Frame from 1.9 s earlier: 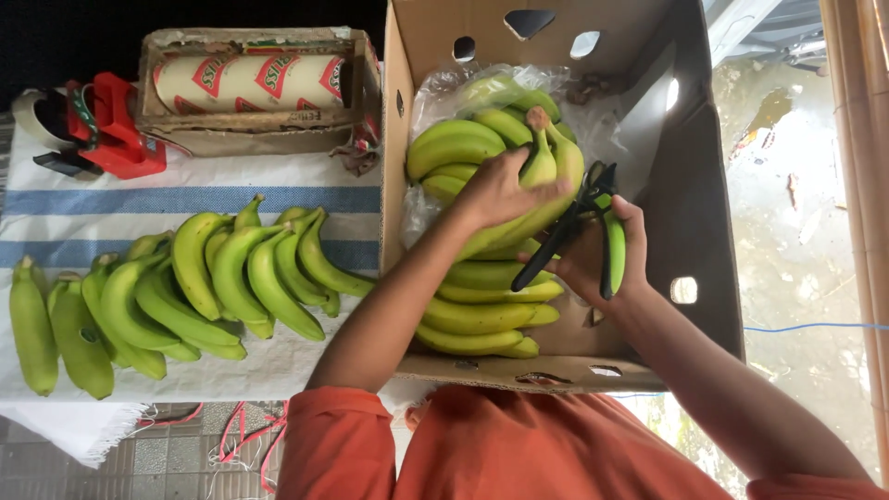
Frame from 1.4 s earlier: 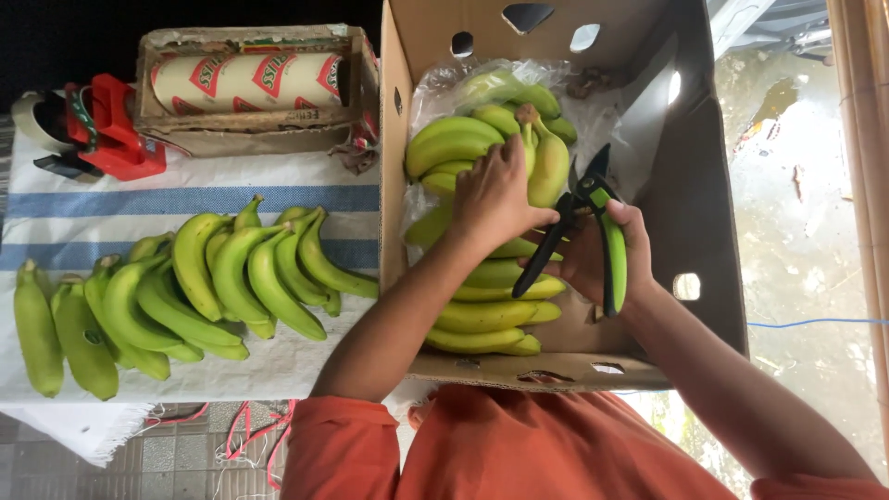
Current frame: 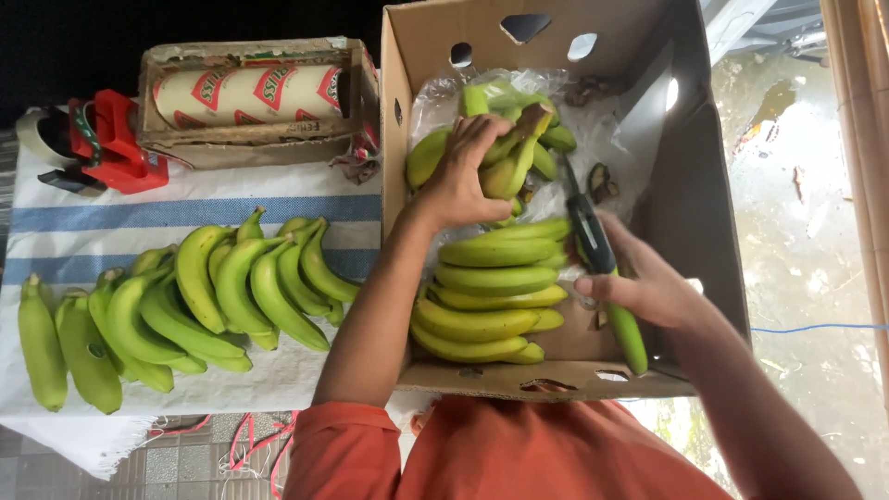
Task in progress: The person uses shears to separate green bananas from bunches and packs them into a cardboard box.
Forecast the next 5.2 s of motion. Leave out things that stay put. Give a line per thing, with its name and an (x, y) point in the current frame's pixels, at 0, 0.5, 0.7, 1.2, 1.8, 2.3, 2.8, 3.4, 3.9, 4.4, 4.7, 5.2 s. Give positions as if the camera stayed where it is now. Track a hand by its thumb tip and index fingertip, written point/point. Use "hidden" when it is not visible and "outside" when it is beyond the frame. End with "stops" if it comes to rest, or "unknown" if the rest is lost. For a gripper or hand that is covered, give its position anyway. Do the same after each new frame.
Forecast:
black and green pruning shears: (594, 243) (600, 225) (587, 223) (596, 218) (601, 218) (581, 222) (589, 209) (586, 208) (581, 213) (566, 186) (537, 186) (544, 188)
small bunch of green bananas: (503, 156) (514, 170) (510, 167) (512, 168) (519, 165) (513, 160) (519, 161) (519, 156) (511, 168) (493, 155) stops
left hand: (505, 206)/(511, 134) (504, 215)/(527, 147) (506, 214)/(530, 145) (508, 214)/(535, 150) (515, 211)/(529, 145) (511, 187)/(521, 132) (528, 164)/(526, 140) (527, 163)/(521, 142) (522, 185)/(519, 146) (481, 143)/(494, 120) (486, 144)/(492, 122) (503, 139)/(500, 124)
right hand: (576, 293)/(567, 213) (571, 268)/(580, 191) (571, 264)/(583, 192) (580, 257)/(580, 187) (584, 245)/(590, 189) (578, 245)/(559, 234) (583, 225)/(565, 214) (577, 230)/(561, 218) (593, 238)/(557, 229) (615, 171)/(522, 204) (583, 175)/(503, 208) (587, 179)/(500, 207)

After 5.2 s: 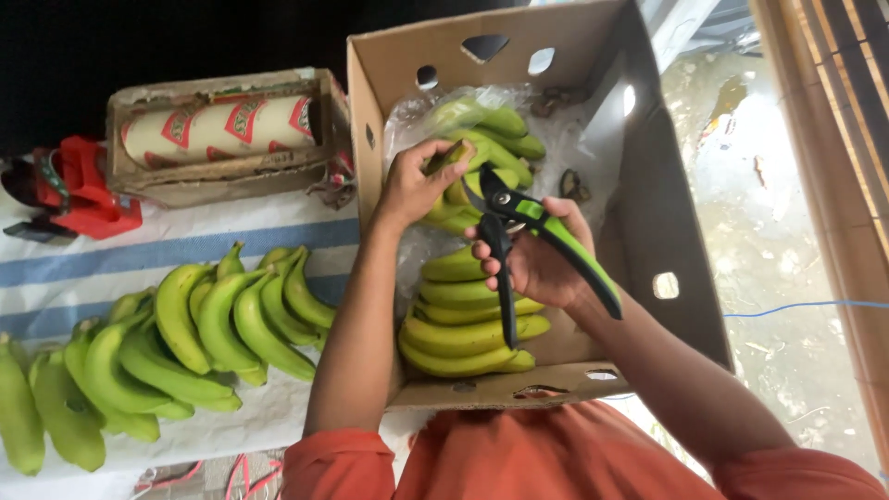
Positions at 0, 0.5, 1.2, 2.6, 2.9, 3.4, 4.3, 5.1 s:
black and green pruning shears: (511, 211) (507, 216) (513, 220) (518, 195) (518, 194) (516, 198) stops
small bunch of green bananas: (460, 183) (458, 187) (456, 191) (459, 180) (459, 180) (466, 186) (470, 189) (478, 187)
left hand: (468, 167)/(465, 152) (468, 170)/(458, 152) (443, 146)/(434, 142) (446, 152)/(459, 133) (447, 153)/(460, 135) (454, 164)/(470, 144) (459, 165)/(473, 147) (466, 167)/(477, 147)
right hand: (550, 200)/(471, 232) (540, 202)/(471, 236) (543, 207)/(483, 237) (561, 184)/(480, 211) (559, 183)/(482, 211) (553, 187)/(493, 217) (546, 198)/(479, 227) (547, 200)/(485, 219)

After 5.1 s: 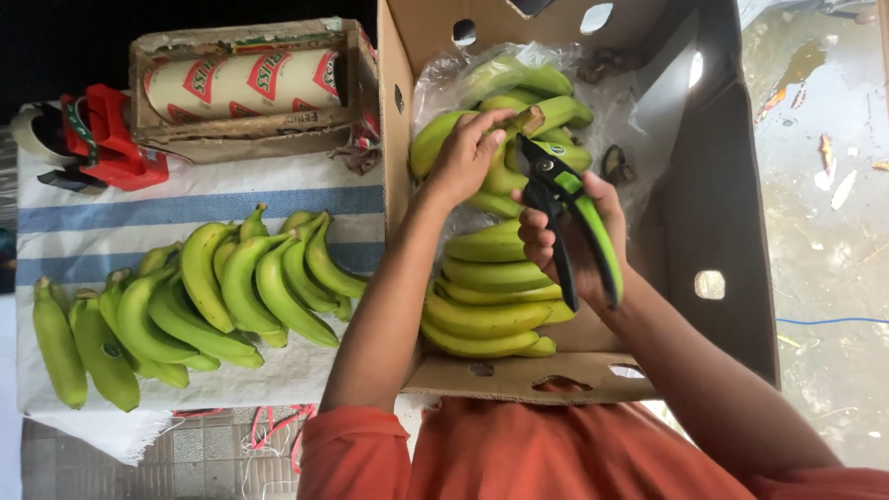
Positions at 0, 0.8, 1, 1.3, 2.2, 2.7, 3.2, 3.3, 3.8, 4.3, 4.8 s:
black and green pruning shears: (553, 181) (568, 180) (591, 170) (691, 136) (590, 183) (588, 166) (568, 149) (565, 149) (565, 138) stops
small bunch of green bananas: (511, 158) (519, 154) (521, 153) (513, 175) (523, 168) (524, 159) (523, 168) stops
green banana with oval sticker: (558, 154) (536, 151) (540, 152) (532, 190) (540, 175) (554, 193) (535, 205) (534, 205) (542, 203) (542, 203) (522, 209)
left hand: (500, 135)/(514, 113) (497, 157)/(496, 104) (504, 144)/(506, 104) (489, 125)/(499, 98) (506, 113)/(498, 104) (544, 149)/(507, 128) (527, 145)/(503, 126) (528, 145)/(501, 125) (530, 156)/(503, 124) (532, 151)/(505, 121) (521, 153)/(502, 128)
right hand: (588, 179)/(517, 196) (564, 191)/(550, 192) (583, 182)/(579, 165) (693, 161)/(662, 122) (568, 209)/(589, 171) (563, 191)/(583, 147) (544, 171)/(554, 139) (542, 173)/(552, 139) (543, 168)/(555, 139) (545, 163)/(561, 138) (547, 168)/(562, 157)

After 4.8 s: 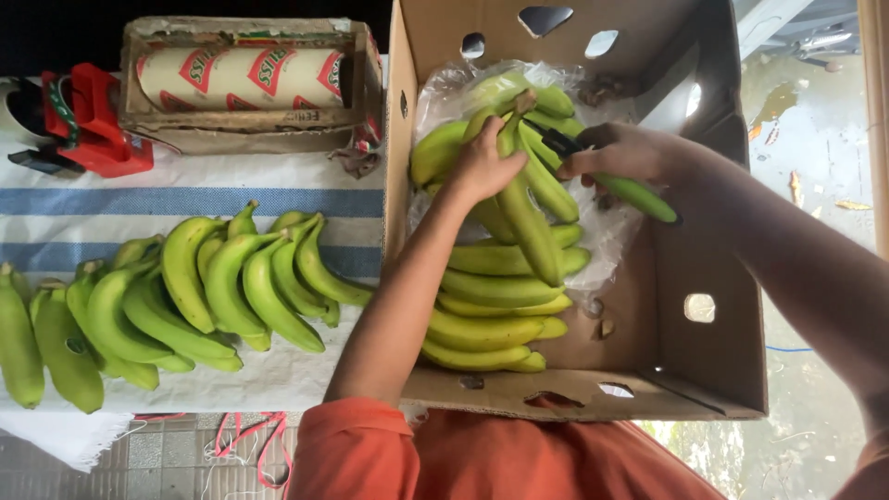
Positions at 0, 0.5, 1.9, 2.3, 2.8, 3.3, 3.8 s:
black and green pruning shears: (572, 149) (566, 156) (594, 178) (625, 226) (630, 249) (653, 227) (632, 245)
green banana with oval sticker: (526, 218) (502, 217) (483, 217) (503, 192) (256, 236) (106, 297) (133, 278)
left hand: (531, 162)/(512, 137) (521, 162)/(506, 130) (515, 178)/(522, 140) (542, 140)/(554, 89) (252, 140)/(266, 135) (156, 274)/(120, 287) (170, 262)/(119, 276)
right hand: (556, 179)/(569, 170) (549, 186)/(563, 180) (571, 205)/(580, 166) (612, 257)/(610, 197) (618, 286)/(612, 237) (652, 246)/(650, 245) (624, 285)/(617, 237)

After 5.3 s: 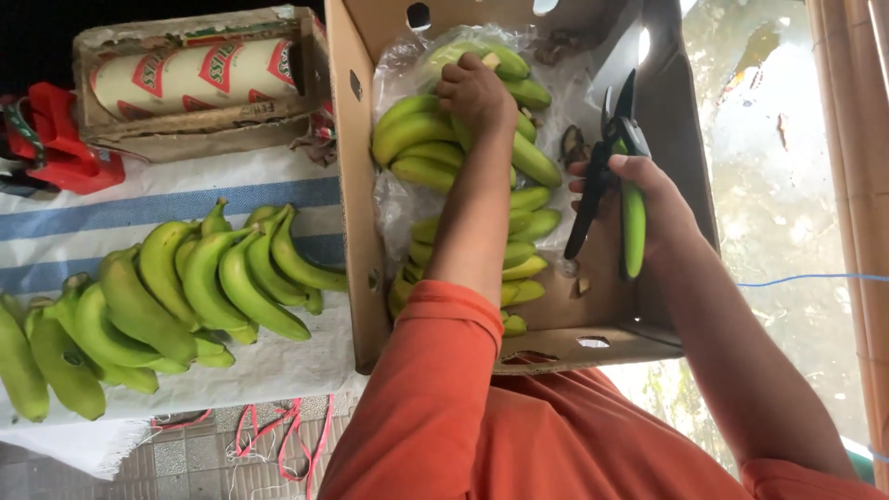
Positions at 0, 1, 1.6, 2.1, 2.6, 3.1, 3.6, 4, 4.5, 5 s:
black and green pruning shears: (618, 146) (611, 143) (602, 179) (556, 200) (550, 200) (556, 196) (550, 195) (554, 195) (571, 175) (548, 189)
small bunch of green bananas: (514, 139) (515, 159) (506, 177) (493, 199) (488, 205) (489, 207) (484, 214) (491, 217) (483, 210) (480, 205)
left hand: (482, 82)/(468, 70) (511, 176)/(504, 122) (524, 104)/(516, 84) (487, 132)/(478, 115) (492, 143)/(486, 126) (489, 159)/(484, 135) (495, 176)/(491, 150) (499, 175)/(494, 147) (486, 163)/(480, 133) (493, 166)/(490, 141)
right hand: (616, 166)/(581, 164) (598, 160)/(585, 150) (574, 220)/(583, 149) (538, 246)/(541, 173) (538, 243)/(532, 183) (542, 232)/(534, 184) (539, 220)/(533, 216) (538, 219)/(538, 225) (558, 201)/(552, 191) (534, 218)/(530, 192)

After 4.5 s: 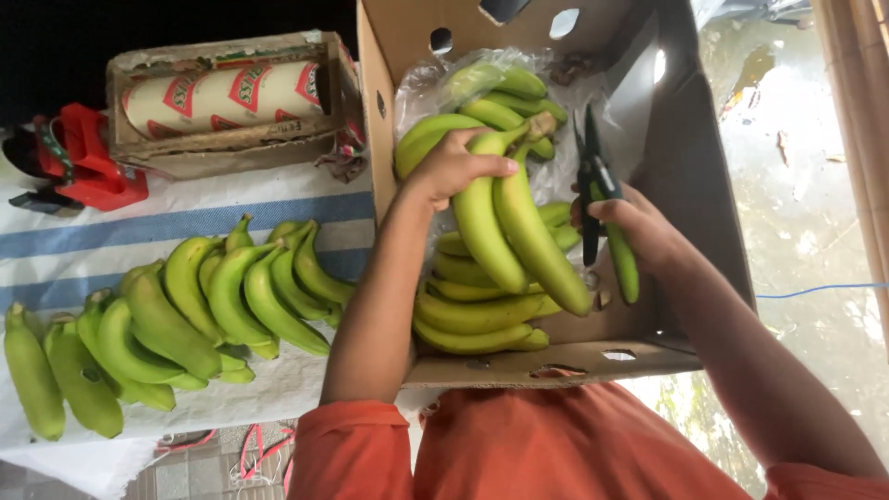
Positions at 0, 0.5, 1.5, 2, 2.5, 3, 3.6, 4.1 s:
black and green pruning shears: (597, 183) (575, 197) (575, 193) (570, 190) (570, 190) (573, 183) (589, 200) (575, 208)
small bunch of green bananas: (511, 218) (505, 214) (507, 224) (511, 235) (516, 233) (533, 231) (510, 223) (496, 234)
left hand: (516, 172)/(507, 143) (519, 175)/(514, 152) (512, 169)/(504, 153) (514, 172)/(511, 160) (519, 173)/(517, 164) (530, 168)/(527, 157) (511, 171)/(510, 148) (512, 186)/(509, 169)
right hand: (585, 209)/(577, 199) (563, 225)/(556, 200) (558, 244)/(597, 169) (554, 238)/(602, 158) (556, 231)/(602, 163) (574, 221)/(605, 174) (577, 232)/(562, 194) (560, 249)/(564, 190)

